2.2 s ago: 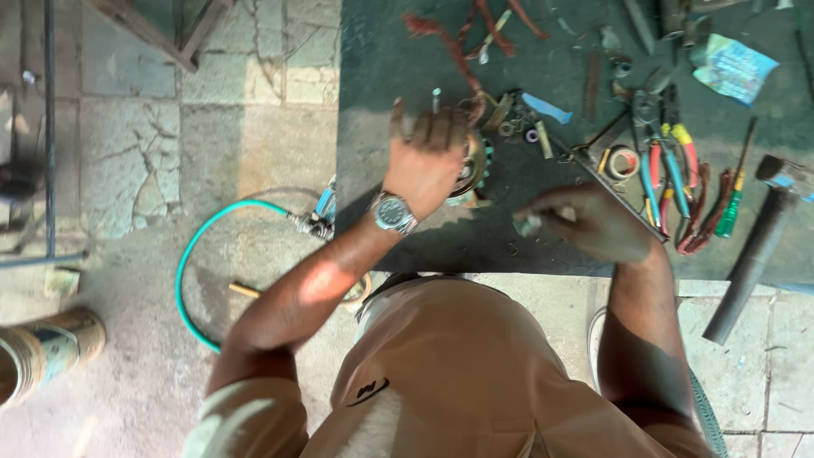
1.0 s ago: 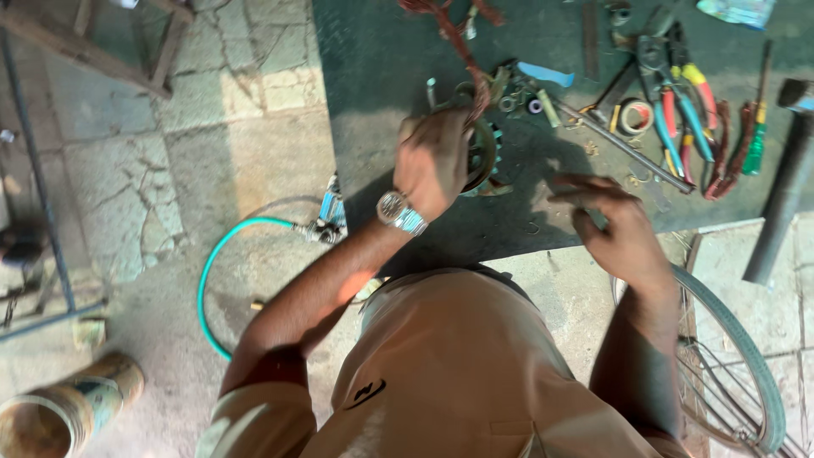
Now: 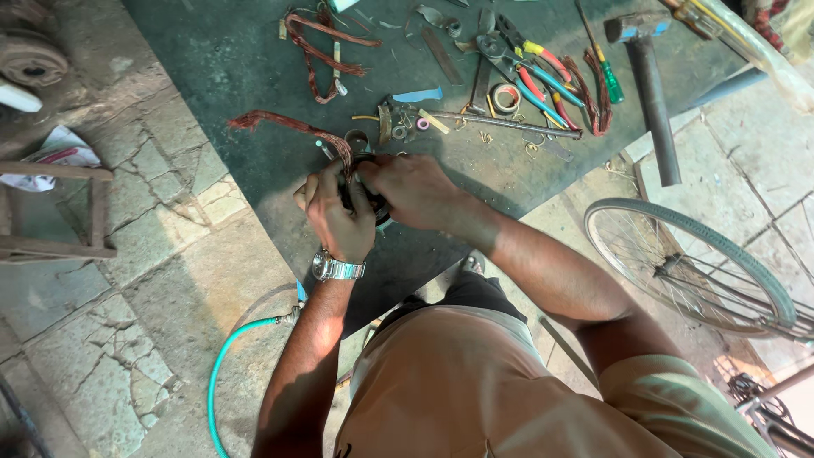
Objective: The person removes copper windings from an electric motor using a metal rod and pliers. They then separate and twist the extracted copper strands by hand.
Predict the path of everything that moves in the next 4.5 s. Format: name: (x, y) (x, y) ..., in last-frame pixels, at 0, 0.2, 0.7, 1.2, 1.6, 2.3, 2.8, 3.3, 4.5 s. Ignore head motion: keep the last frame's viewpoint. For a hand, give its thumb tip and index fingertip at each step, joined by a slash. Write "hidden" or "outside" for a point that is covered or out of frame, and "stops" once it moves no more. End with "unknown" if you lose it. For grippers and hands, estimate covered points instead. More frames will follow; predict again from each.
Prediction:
teal finned electric motor housing: (362, 193) (368, 195) (349, 200) (375, 180) (387, 204) (354, 209) (367, 224) (404, 255) (476, 227)
long copper winding bundle: (293, 125) (303, 128) (439, 114) (448, 92) (467, 113) (400, 122) (421, 144) (415, 224) (591, 178)
hammer with blue-marked head: (651, 95) (651, 95) (651, 95) (628, 98) (645, 110) stops
left hand: (352, 177)/(345, 159) (355, 179)/(346, 169) (417, 173)/(399, 191) (432, 168)/(413, 183) (406, 202)/(378, 177) (305, 171)/(292, 155) (337, 180)/(320, 187) (375, 221)/(355, 227) (493, 159)/(474, 163)
right hand: (389, 197)/(373, 180) (420, 159)/(420, 152) (562, 133)/(560, 121) (611, 160)/(631, 148) (516, 153)/(511, 124) (404, 169)/(395, 169) (423, 176)/(405, 173) (441, 220)/(432, 239) (539, 187)/(523, 193)

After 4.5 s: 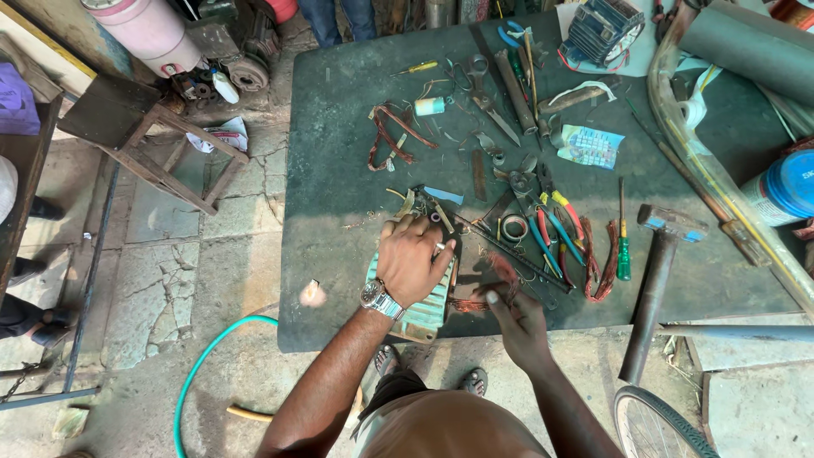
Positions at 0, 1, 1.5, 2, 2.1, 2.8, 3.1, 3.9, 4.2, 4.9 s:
teal finned electric motor housing: (413, 290) (386, 286) (380, 279) (379, 277) (379, 278) (379, 276) (378, 276) (358, 259) (361, 260) (385, 267)
long copper winding bundle: (499, 286) (437, 291) (435, 293) (436, 294) (435, 295) (436, 298) (437, 300) (436, 280) (455, 276) (456, 303)
left hand: (451, 244)/(438, 241) (399, 272)/(389, 270) (395, 273)/(385, 272) (397, 270)/(385, 269) (397, 269)/(385, 269) (401, 269)/(384, 270) (400, 267)/(382, 272) (341, 229)/(328, 237) (347, 230)/(331, 241) (388, 248)/(374, 249)
right hand: (494, 294)/(481, 294) (468, 272)/(471, 296) (465, 280)/(466, 308) (468, 280)/(469, 308) (468, 281)/(469, 307) (467, 287)/(467, 309) (462, 293)/(459, 309) (453, 275)/(445, 278) (474, 265)/(459, 270) (466, 313)/(465, 307)

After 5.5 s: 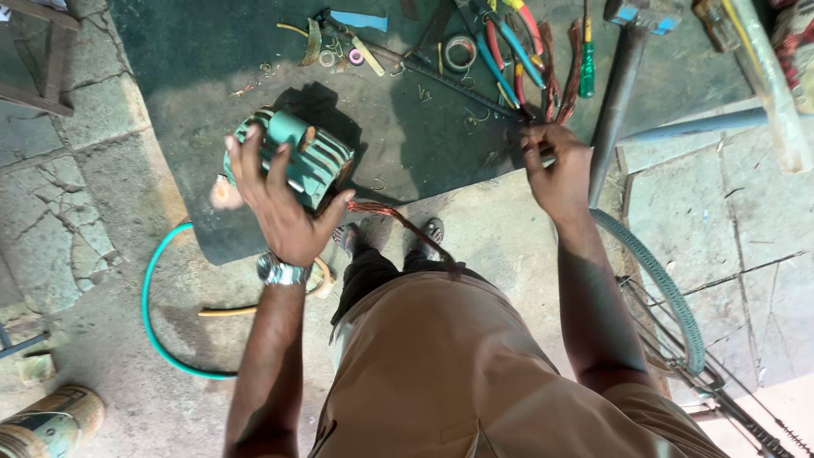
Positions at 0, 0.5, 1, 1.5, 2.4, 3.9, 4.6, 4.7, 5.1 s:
teal finned electric motor housing: (295, 162) (297, 155) (298, 161) (314, 163) (330, 161) (298, 179) stops
thin flat metal strip: hidden hidden hidden hidden hidden (356, 278) (375, 279) (380, 292) (389, 245)
thick steel rod: outside outside outside outside hidden outside (535, 53) (533, 97) (536, 99)
left hand: (348, 190)/(283, 146) (320, 192)/(278, 145) (339, 189)/(293, 152) (353, 170)/(303, 162) (363, 170)/(321, 167) (399, 343)/(390, 334) (404, 341)/(388, 324) (403, 332)/(382, 310) (423, 291)/(407, 265)
right hand: (527, 144)/(526, 132) (508, 110)/(499, 97) (504, 20)/(496, 6) outside outside outside (519, 140)/(530, 126) (518, 166)/(529, 159) (537, 161)/(543, 155)

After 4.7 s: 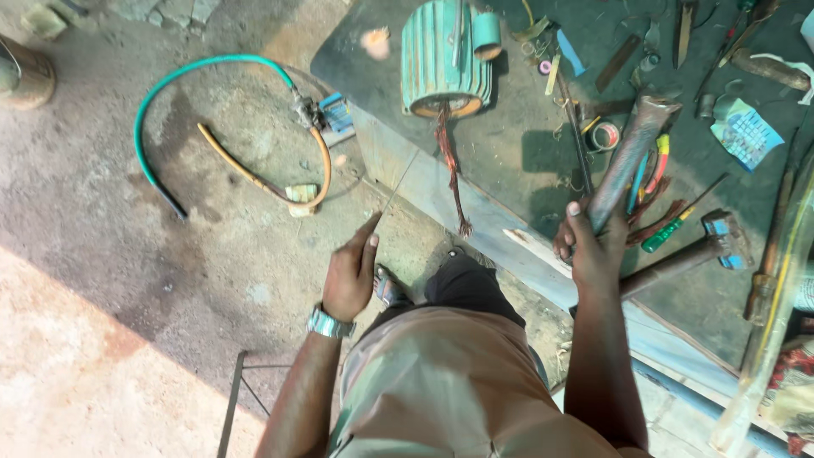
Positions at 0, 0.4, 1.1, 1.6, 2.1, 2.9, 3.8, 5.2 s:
thin flat metal strip: (392, 197) (432, 177) (447, 151) (449, 151) (452, 158) (449, 152) (450, 161) (447, 151)
thick steel rod: (623, 168) (614, 184) (603, 178) (563, 177) (550, 170) (541, 172) (516, 143) (499, 162)
left hand: (374, 240)/(376, 214) (419, 230)/(422, 208) (447, 193)/(440, 168) (456, 201)/(445, 177) (459, 201)/(448, 176) (456, 201)/(447, 175) (460, 200)/(448, 174) (452, 199)/(445, 174)
right hand: (570, 204)/(579, 209) (576, 224)/(581, 225) (578, 218)/(587, 222) (544, 219)/(553, 218) (533, 207)/(545, 195) (528, 212)/(540, 201) (512, 171)/(527, 161) (508, 199)/(513, 175)

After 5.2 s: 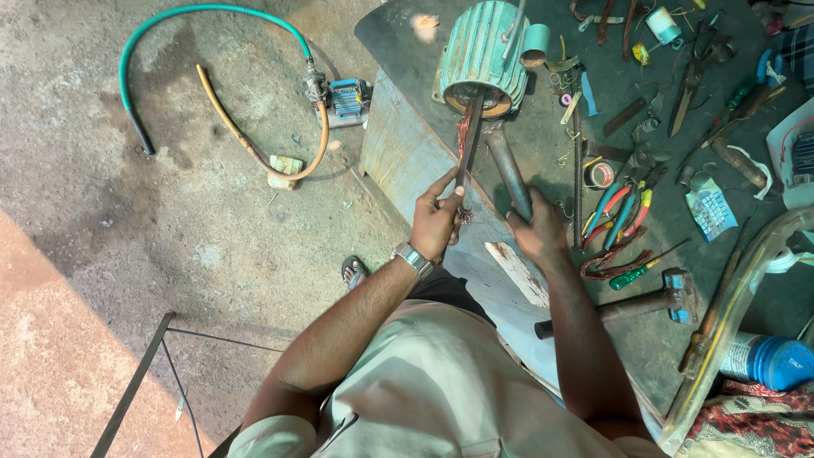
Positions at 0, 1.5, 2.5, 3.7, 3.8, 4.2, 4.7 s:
thick steel rod: (510, 176) (535, 147) (507, 162) (495, 144) (501, 144) (506, 165) (522, 155)
left hand: (460, 191)/(458, 169) (468, 156)/(475, 166) (458, 153)/(458, 180) (462, 166)/(466, 191) (462, 167)/(467, 191) (462, 166)/(472, 187) (462, 159)/(454, 191)
right hand: (507, 213)/(517, 192) (523, 182)/(536, 172) (512, 196)/(523, 185) (515, 183)/(525, 166) (514, 178)/(526, 161) (519, 201)/(532, 184) (527, 194)/(540, 180)

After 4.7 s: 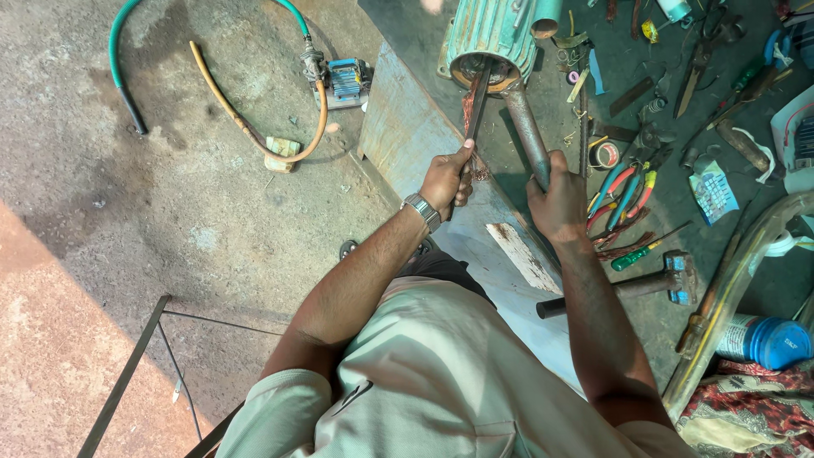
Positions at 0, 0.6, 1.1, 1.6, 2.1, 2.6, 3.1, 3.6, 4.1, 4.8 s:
thin flat metal strip: (476, 114) (474, 121) (473, 117) (471, 125) (470, 125) (475, 118) (475, 123) (477, 131) (384, 145) (618, 124)
thick steel rod: (529, 137) (539, 131) (541, 135) (498, 138) (499, 133) (531, 131) (507, 131) (508, 152) (576, 224) (628, 193)
left hand: (468, 141)/(459, 174) (466, 141)/(456, 175) (468, 141)/(457, 176) (467, 139)/(464, 175) (459, 135)/(452, 172) (468, 139)/(455, 176) (466, 136)/(456, 171) (470, 138)/(457, 174) (361, 202)/(344, 229) (553, 181)/(579, 162)
right hand: (533, 178)/(547, 164) (521, 159)/(532, 150) (515, 157)/(530, 148) (504, 170)/(516, 153) (514, 168)/(526, 147) (529, 160)/(543, 143) (516, 172)/(531, 154) (517, 181)/(531, 168) (538, 249)/(548, 246) (602, 224)/(632, 215)

